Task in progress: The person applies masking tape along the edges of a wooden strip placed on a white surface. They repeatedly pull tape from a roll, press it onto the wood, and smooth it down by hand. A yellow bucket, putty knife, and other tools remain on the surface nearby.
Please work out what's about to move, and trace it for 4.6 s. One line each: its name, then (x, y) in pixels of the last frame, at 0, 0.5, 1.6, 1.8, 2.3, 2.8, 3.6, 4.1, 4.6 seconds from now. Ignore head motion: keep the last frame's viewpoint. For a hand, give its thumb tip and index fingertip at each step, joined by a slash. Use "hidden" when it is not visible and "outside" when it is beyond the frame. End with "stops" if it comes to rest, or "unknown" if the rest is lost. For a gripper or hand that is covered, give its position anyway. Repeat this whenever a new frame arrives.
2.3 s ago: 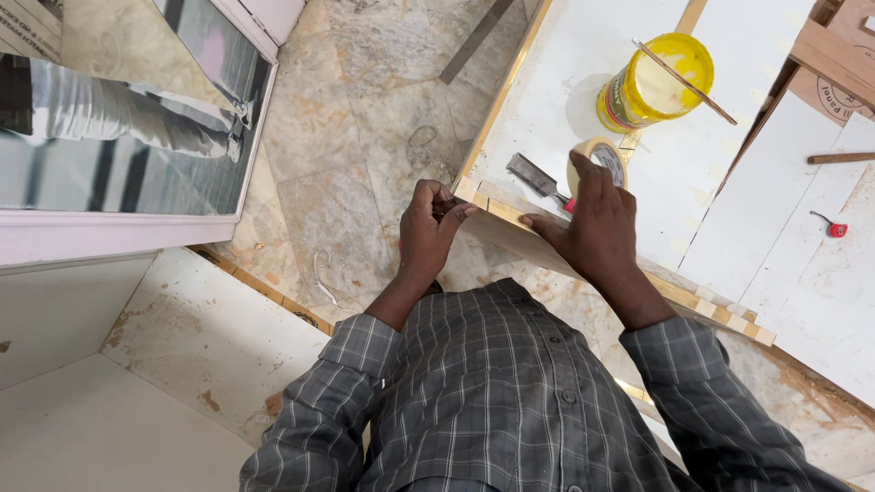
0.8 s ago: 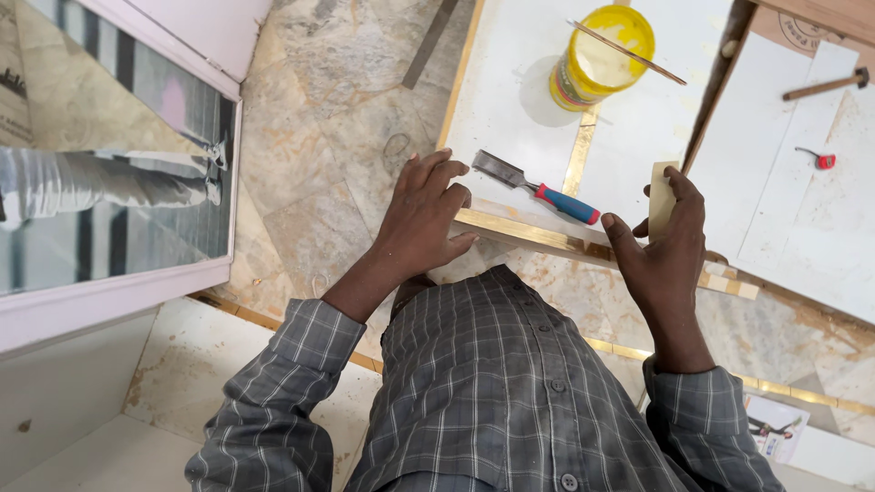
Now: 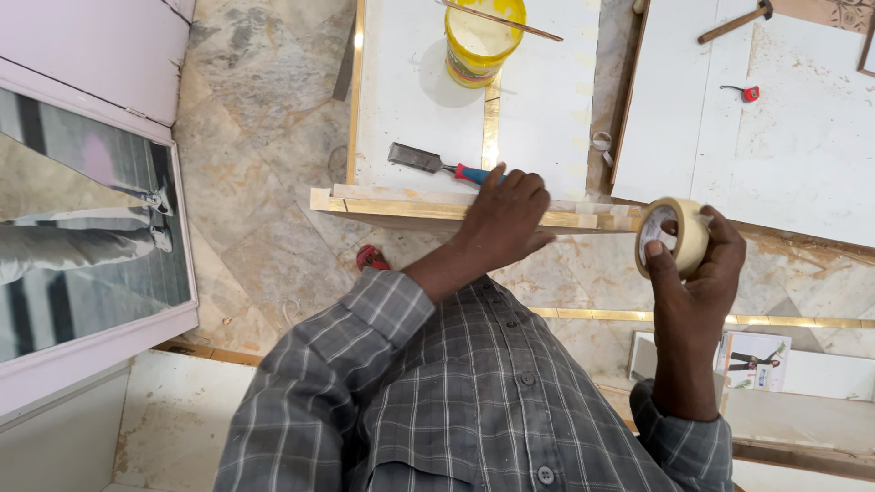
roll of masking tape: (671, 238) (675, 251) (531, 298) (544, 280) (604, 269) (579, 210) (604, 214) (603, 210) (596, 217)
left hand: (548, 241)/(540, 205) (516, 228)/(509, 200) (376, 221)/(367, 230) (473, 270)/(445, 286) (437, 175)/(501, 222) (317, 140)/(346, 148) (379, 149)/(417, 182) (388, 143)/(440, 182) (414, 217)/(470, 187)
right hand: (653, 243)/(703, 214) (655, 258)/(703, 235) (514, 295)/(557, 281) (518, 282)/(568, 266) (600, 264)/(626, 249) (541, 231)/(566, 192) (569, 233)/(583, 218) (545, 212)/(584, 192) (494, 150)/(479, 138)

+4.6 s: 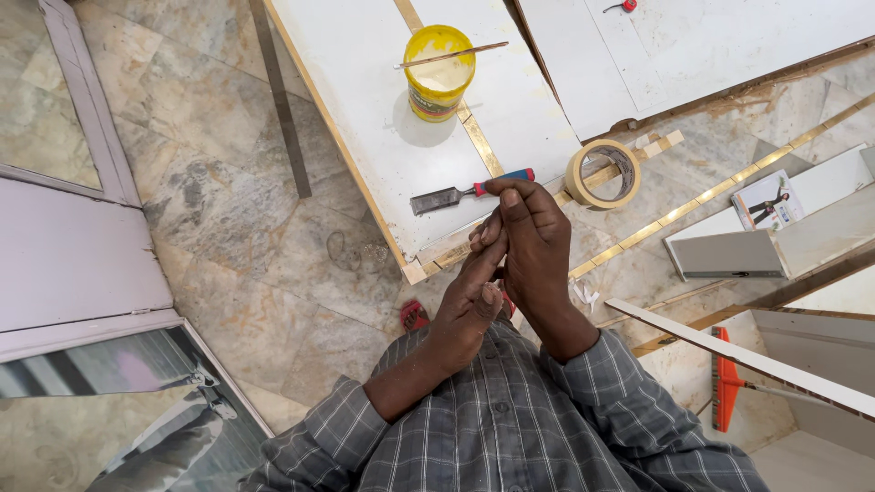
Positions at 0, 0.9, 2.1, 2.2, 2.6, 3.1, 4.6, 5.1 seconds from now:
left hand: (488, 288)/(505, 231) (425, 310)/(417, 215) (290, 314)/(348, 206) (296, 310)/(350, 207) (305, 299)/(344, 208) (340, 307)/(357, 235) (112, 413)/(109, 252) (94, 400)/(136, 232)
right hand: (512, 193)/(489, 188) (416, 226)/(406, 210) (326, 297)/(321, 287) (330, 290)/(324, 286) (332, 270)/(325, 277) (313, 271)/(312, 292) (308, 291)/(280, 291) (293, 257)/(277, 273)

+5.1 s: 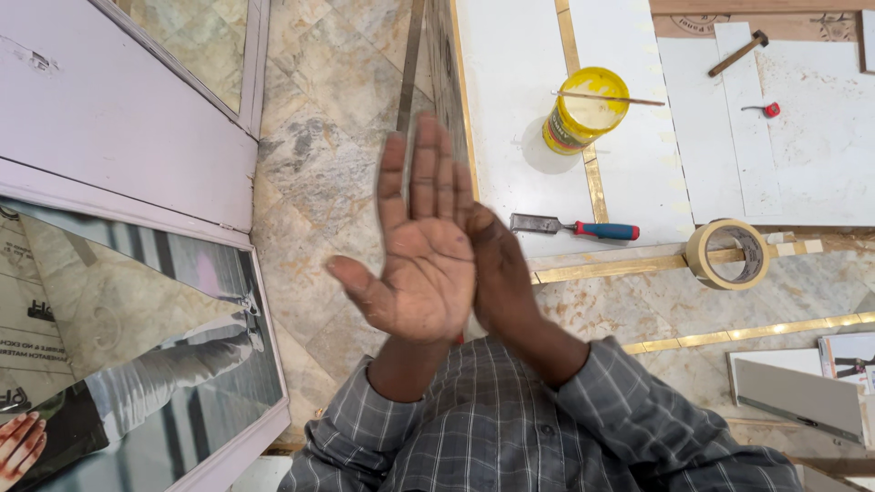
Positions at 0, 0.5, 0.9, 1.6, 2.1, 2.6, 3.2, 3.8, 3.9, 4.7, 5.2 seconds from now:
roll of masking tape: (726, 254) (726, 254) (726, 254) (726, 254) (726, 254) (726, 254) (745, 251) (627, 335) (611, 340) (621, 333) (613, 340)
left hand: (323, 265)/(391, 137) (316, 259)/(368, 151) (359, 298)/(385, 156) (305, 232)/(372, 162) (417, 284)/(437, 193) (618, 261)/(601, 262) (592, 217)/(575, 211) (585, 209)/(571, 201) (583, 221)/(569, 220) (649, 288)/(631, 284) (633, 272)/(610, 268)
right hand: (485, 210)/(440, 222) (432, 236)/(425, 242) (425, 228)/(404, 192) (337, 336)/(304, 248) (456, 213)/(440, 88) (704, 169)/(759, 119) (735, 277)/(757, 278) (635, 336)/(640, 337) (612, 339)/(622, 340) (633, 327)/(644, 321) (638, 310)/(634, 300)

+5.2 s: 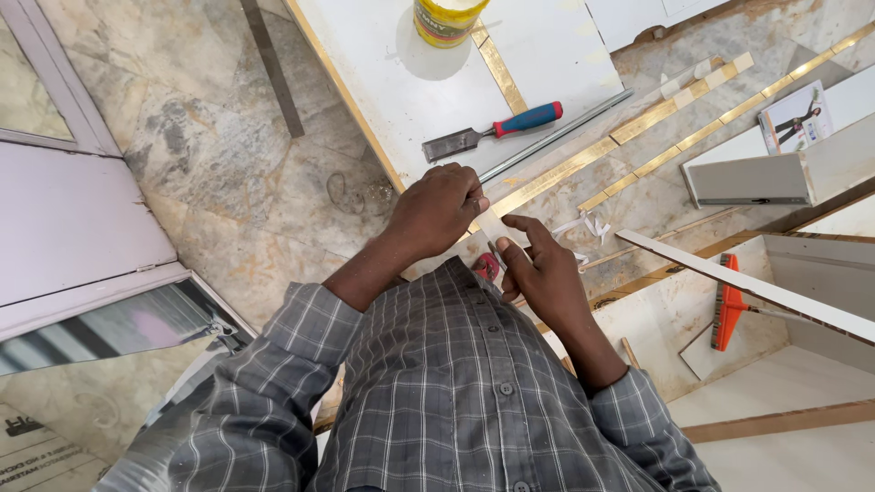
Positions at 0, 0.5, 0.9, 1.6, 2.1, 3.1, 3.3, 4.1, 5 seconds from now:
roll of masking tape: (509, 262) (507, 261) (504, 261) (491, 255) (485, 260) (479, 267) (478, 267) (478, 273) (475, 273)
left hand: (488, 200)/(468, 203) (487, 192)/(470, 189) (485, 191)/(467, 187) (480, 191)/(464, 186) (480, 190)/(463, 187) (477, 198)/(461, 194) (477, 198)/(459, 195) (484, 236)/(476, 219) (469, 217)/(461, 221)
right hand: (500, 242)/(504, 225) (502, 237)/(503, 228) (500, 237)/(501, 229) (495, 226)/(495, 229) (492, 223)/(491, 230) (483, 225)/(483, 228) (482, 224)/(481, 228) (481, 228)/(480, 220) (477, 234)/(477, 226)

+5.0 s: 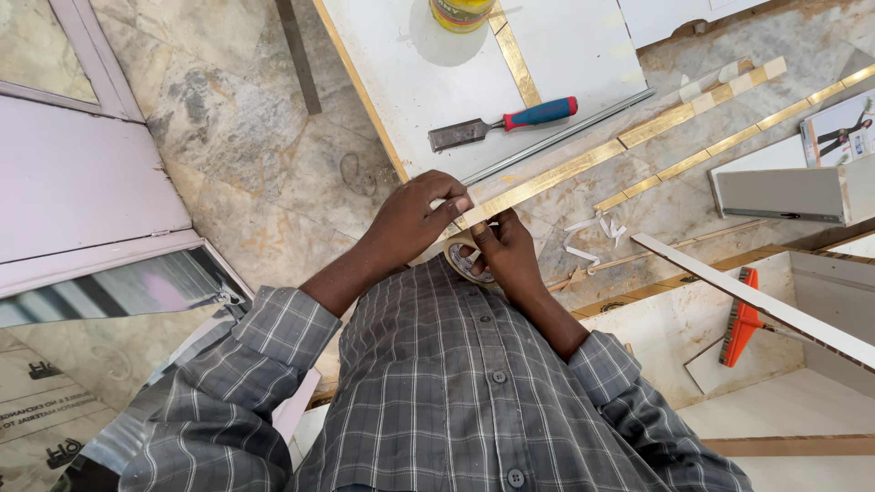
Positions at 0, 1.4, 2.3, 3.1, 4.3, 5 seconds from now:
roll of masking tape: (470, 261) (470, 262) (477, 262) (475, 258) (471, 268) (479, 242)
left hand: (464, 201)/(458, 205) (459, 237)/(456, 210) (462, 236)/(452, 211) (472, 240)/(450, 207) (474, 228)/(458, 177) (464, 237)/(460, 166)
right hand: (474, 221)/(476, 214) (471, 219)/(475, 214) (479, 234)/(476, 239) (474, 227)/(479, 215) (478, 225)/(472, 226) (482, 228)/(492, 209)

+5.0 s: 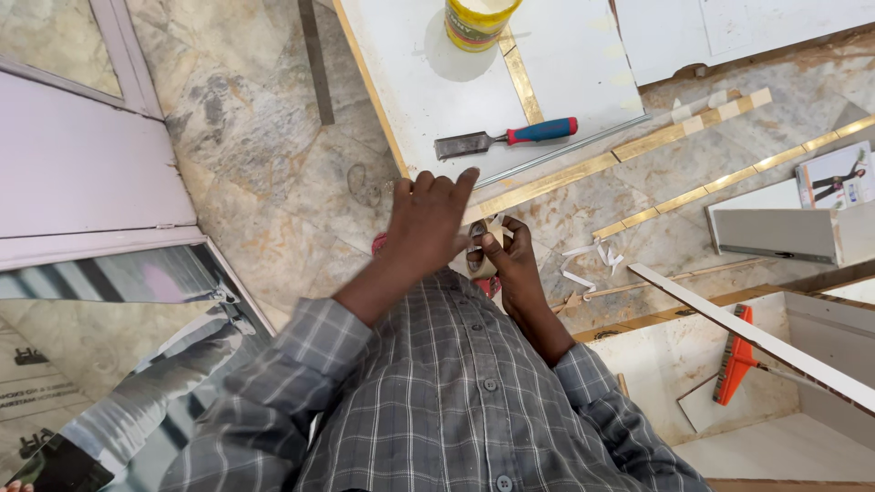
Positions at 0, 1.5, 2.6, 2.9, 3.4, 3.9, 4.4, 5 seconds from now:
roll of masking tape: (484, 247) (495, 244) (523, 241) (539, 235) (508, 257) (499, 240) (490, 233) (495, 231)
cabinet door with gold edge strip: (599, 163) (599, 163) (578, 152) stops
left hand: (469, 239)/(470, 169) (479, 184)/(460, 191) (527, 168)/(521, 146) (493, 165)/(467, 184) (507, 253)/(497, 230) (500, 188)/(485, 183) (488, 194)/(481, 187) (491, 179)/(479, 174)
right hand: (487, 233)/(498, 217) (479, 224)/(505, 217) (521, 224)/(534, 214) (528, 248)/(547, 216) (494, 279)/(523, 220) (502, 228)/(500, 210) (488, 203)/(489, 206) (494, 218)/(498, 209)

